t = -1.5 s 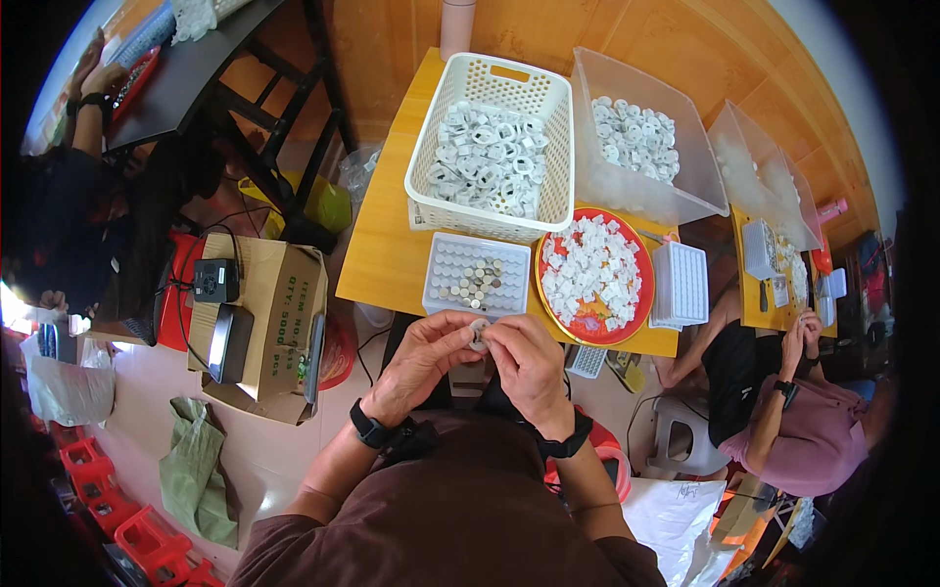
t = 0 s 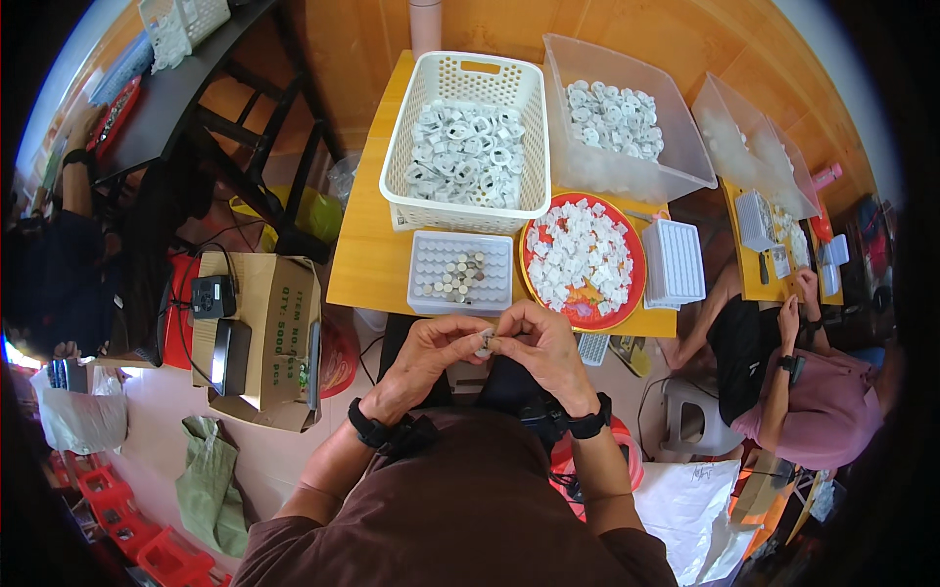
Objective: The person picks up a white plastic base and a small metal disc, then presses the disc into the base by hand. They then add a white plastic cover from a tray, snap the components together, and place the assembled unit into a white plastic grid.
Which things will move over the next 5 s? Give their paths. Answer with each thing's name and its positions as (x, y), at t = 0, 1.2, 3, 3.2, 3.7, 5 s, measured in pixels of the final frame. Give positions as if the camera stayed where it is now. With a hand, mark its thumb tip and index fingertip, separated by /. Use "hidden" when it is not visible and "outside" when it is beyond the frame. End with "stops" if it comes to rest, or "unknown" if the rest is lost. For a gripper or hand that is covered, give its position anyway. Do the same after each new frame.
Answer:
small white plastic cover: hidden hidden (541, 325) (507, 333) (477, 344) (488, 330)
right hand: (491, 343)/(499, 334) (501, 337)/(511, 326) (546, 327)/(535, 309) (515, 339)/(510, 324) (489, 348)/(484, 335) (488, 332)/(494, 328)

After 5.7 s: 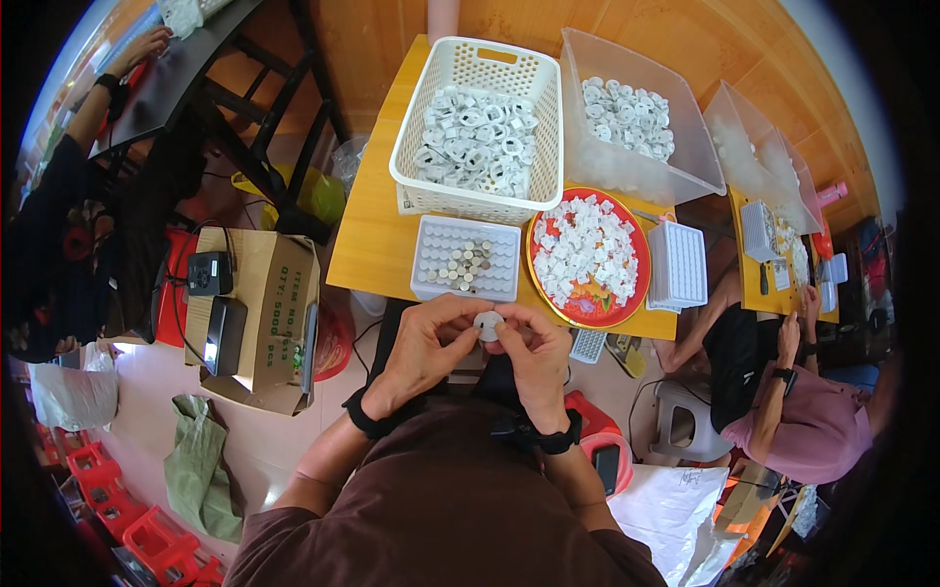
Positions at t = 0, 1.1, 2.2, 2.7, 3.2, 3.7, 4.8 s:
round white plastic base: (489, 326) (500, 321) (686, 141) hidden hidden hidden hidden
small white plastic cover: (489, 326) (500, 323) (686, 141) hidden hidden hidden hidden
left hand: (477, 329)/(487, 305) (487, 324)/(495, 309) (433, 307)/(439, 294) (400, 307)/(407, 301) (401, 314)/(409, 308) (403, 318)/(412, 313) (421, 305)/(429, 300)
right hand: (499, 325)/(496, 310) (510, 329)/(511, 318) (703, 162)/(707, 153) (503, 191)/(504, 178) (517, 207)/(507, 192) (519, 194)/(508, 186) (511, 160)/(505, 155)

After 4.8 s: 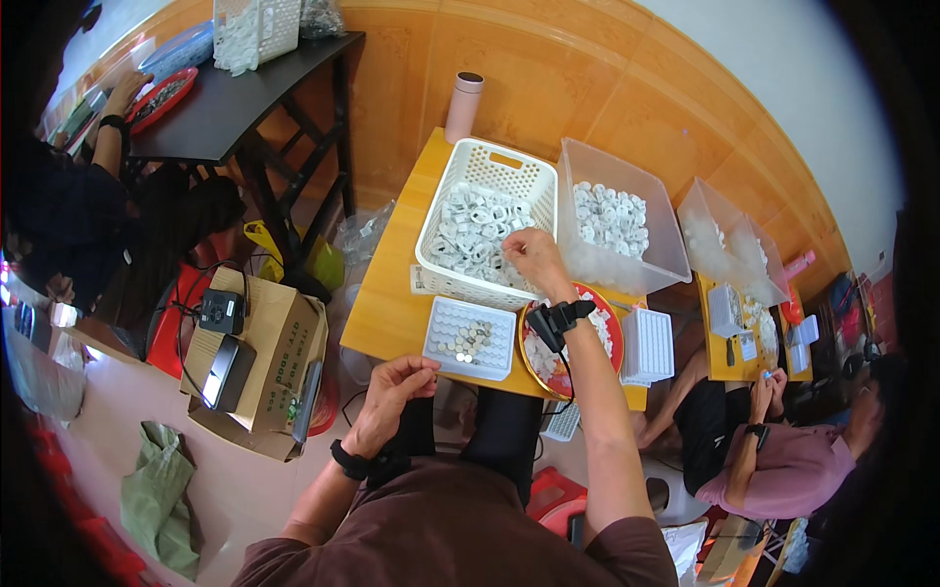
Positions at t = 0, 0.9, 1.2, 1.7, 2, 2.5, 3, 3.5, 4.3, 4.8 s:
round white plastic base: hidden hidden (502, 245) (471, 349) (466, 364) (457, 364) (425, 357) (433, 359) (459, 372) (460, 376)
left hand: (428, 371)/(435, 368) (420, 379)/(427, 375) (416, 378)/(423, 374) (448, 361)/(454, 342) (451, 358)/(467, 347) (436, 355)/(462, 347) (404, 347)/(430, 345) (414, 349)/(437, 346) (447, 366)/(462, 360) (448, 368)/(464, 365)
right hand: (509, 254)/(504, 249) (493, 280)/(495, 274) (503, 248)/(505, 244) (480, 356)/(487, 345) (469, 378)/(476, 366) (504, 373)/(508, 368) (502, 360)/(506, 352) (489, 348)/(491, 343) (470, 381)/(469, 375) (470, 382)/(471, 376)

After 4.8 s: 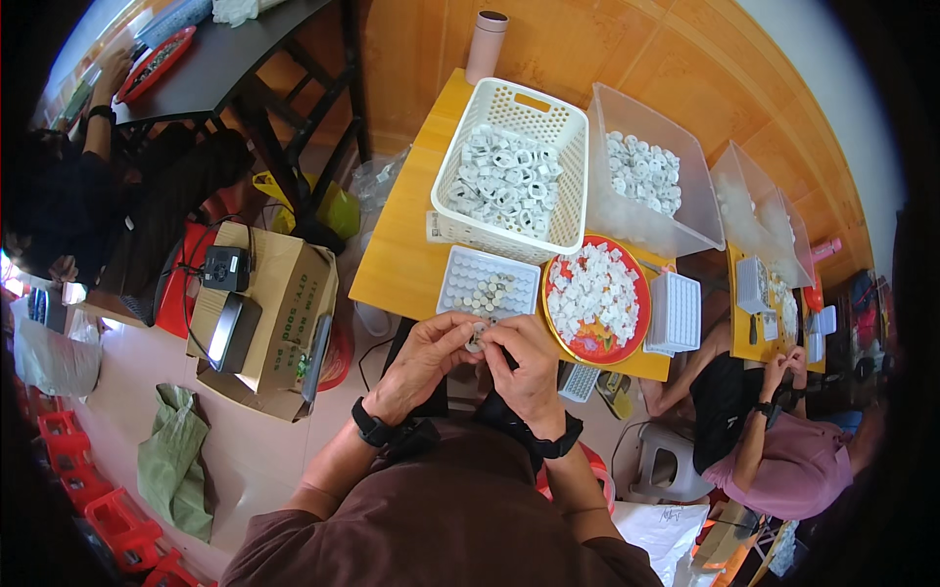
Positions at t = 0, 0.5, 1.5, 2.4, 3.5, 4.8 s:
round white plastic base: (477, 336) (448, 320) (453, 327) (471, 334) (467, 373) (505, 373)
small metal disc: (477, 336) (448, 322) (453, 328) hidden hidden hidden
small metal disc: hidden hidden (488, 316) (474, 332) (467, 373) (505, 373)
left hand: (465, 326)/(483, 324) (432, 311)/(455, 308) (437, 316)/(457, 313) (457, 323)/(474, 319) (464, 364)/(477, 361) (500, 368)/(510, 364)
right hand: (488, 342)/(490, 336) (521, 324)/(523, 316) (495, 317)/(500, 317) (485, 337)/(488, 334) (475, 377)/(478, 367) (529, 360)/(533, 349)

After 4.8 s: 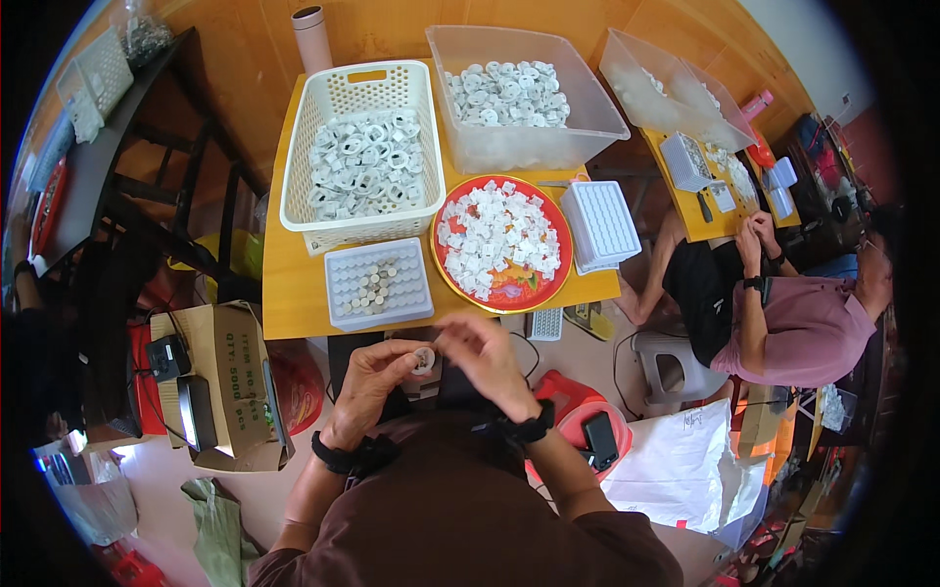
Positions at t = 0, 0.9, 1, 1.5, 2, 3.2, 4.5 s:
round white plastic base: (423, 358) (416, 361) (414, 356) (402, 347) (408, 349) (423, 340) (442, 338)
small white plastic cover: hidden (499, 266) (489, 276) (402, 352) (407, 353) (424, 337) (442, 338)
left hand: (414, 355)/(426, 346) (405, 355)/(420, 347) (401, 348)/(418, 341) (391, 339)/(409, 328) (398, 342)/(413, 329) (419, 338)/(423, 325) (428, 352)/(433, 321)
right hand: (446, 335)/(447, 322) (506, 267)/(502, 259) (496, 279)/(490, 273) (416, 350)/(412, 338) (418, 349)/(414, 338) (426, 338)/(432, 327) (449, 343)/(452, 329)

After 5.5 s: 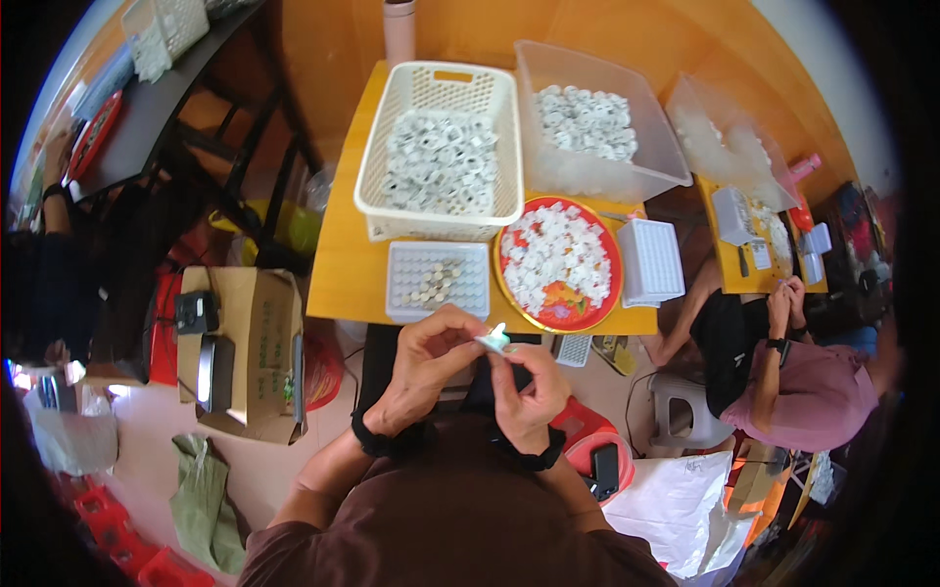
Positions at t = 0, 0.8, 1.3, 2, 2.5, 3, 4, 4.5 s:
left hand: (478, 346)/(483, 332) (433, 363)/(440, 343) (378, 348)/(386, 335) (384, 352)/(394, 342) (390, 356)/(400, 345) unknown
right hand: (497, 354)/(510, 350) (599, 172)/(600, 159) (468, 177)/(465, 170) (452, 227)/(436, 215) (449, 222)/(440, 211) (456, 210)/(449, 203) (462, 199)/(453, 196) (456, 191)/(452, 180)

